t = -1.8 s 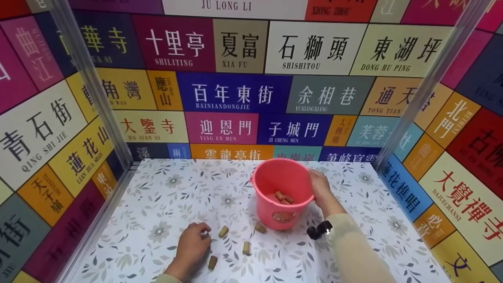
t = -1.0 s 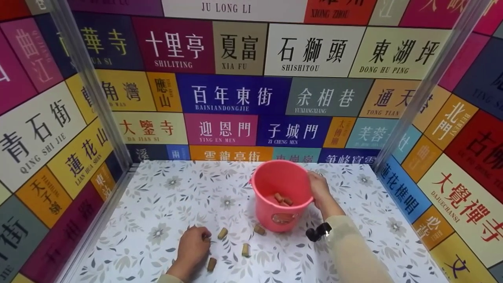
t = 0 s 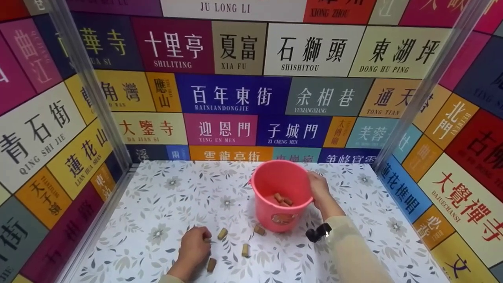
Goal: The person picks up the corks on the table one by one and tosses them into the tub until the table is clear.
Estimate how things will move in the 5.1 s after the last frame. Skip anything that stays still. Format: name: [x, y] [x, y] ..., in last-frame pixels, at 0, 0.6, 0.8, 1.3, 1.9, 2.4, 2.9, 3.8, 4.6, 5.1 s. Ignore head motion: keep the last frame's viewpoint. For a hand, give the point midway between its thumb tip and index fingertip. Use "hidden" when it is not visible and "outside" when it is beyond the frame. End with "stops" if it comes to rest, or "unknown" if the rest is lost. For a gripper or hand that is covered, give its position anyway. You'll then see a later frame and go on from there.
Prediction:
small brown cork: [207, 239] [208, 234] [209, 232] [213, 224] [226, 218] [235, 211] [244, 204] [257, 190] [277, 186] [280, 180]
left hand: [214, 237] [216, 232] [217, 230] [221, 221] [235, 215] [243, 207] [252, 201] [266, 189] [282, 188] [286, 181]

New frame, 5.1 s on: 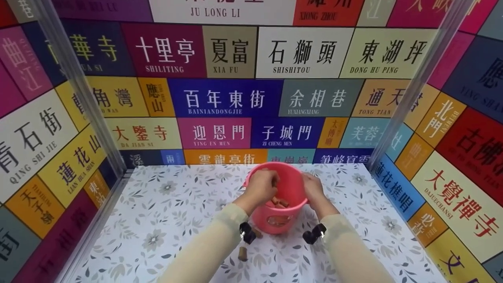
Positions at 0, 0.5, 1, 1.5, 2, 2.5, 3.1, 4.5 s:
left hand: [280, 182] [283, 180] [286, 177] [289, 178] [286, 179] [282, 181] [274, 196] [229, 212]

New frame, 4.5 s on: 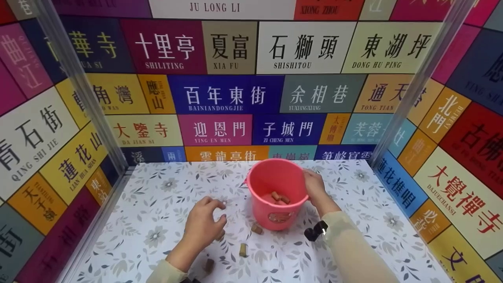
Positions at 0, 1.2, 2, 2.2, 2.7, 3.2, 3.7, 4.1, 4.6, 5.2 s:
dark brown cork: [208, 266] [208, 266] hidden hidden hidden [212, 257] [211, 259] [210, 261] [211, 259] [215, 252]
left hand: [230, 209] [222, 234] [222, 249] [222, 251] [220, 255] [220, 256] [220, 259] [219, 260] [220, 258] [224, 251]

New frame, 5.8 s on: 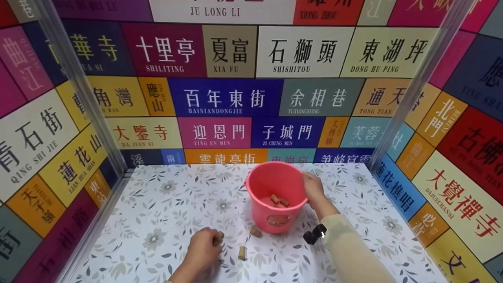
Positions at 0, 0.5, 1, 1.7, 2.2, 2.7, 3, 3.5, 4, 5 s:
dark brown cork: [215, 241] [219, 229] [223, 219] [233, 209] [241, 201] [247, 196] [250, 192] [255, 185] [263, 182] [275, 173]
left hand: [225, 242] [228, 228] [230, 217] [242, 207] [250, 198] [256, 195] [260, 190] [264, 184] [272, 182] [285, 175]

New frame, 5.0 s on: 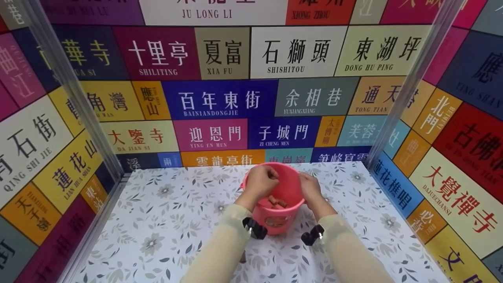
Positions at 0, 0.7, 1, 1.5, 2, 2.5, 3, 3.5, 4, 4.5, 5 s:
left hand: [282, 176] [283, 175] [282, 175] [277, 175] [274, 178] [266, 186] [250, 195] [235, 203] [230, 213] [228, 222] [230, 227]

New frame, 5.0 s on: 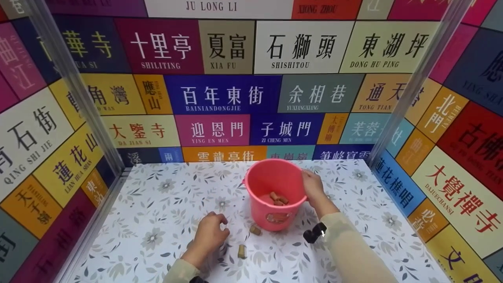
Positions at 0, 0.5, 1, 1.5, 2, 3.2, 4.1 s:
left hand: [232, 223] [230, 226] [228, 228] [227, 231] [226, 231] [236, 221] [240, 204]

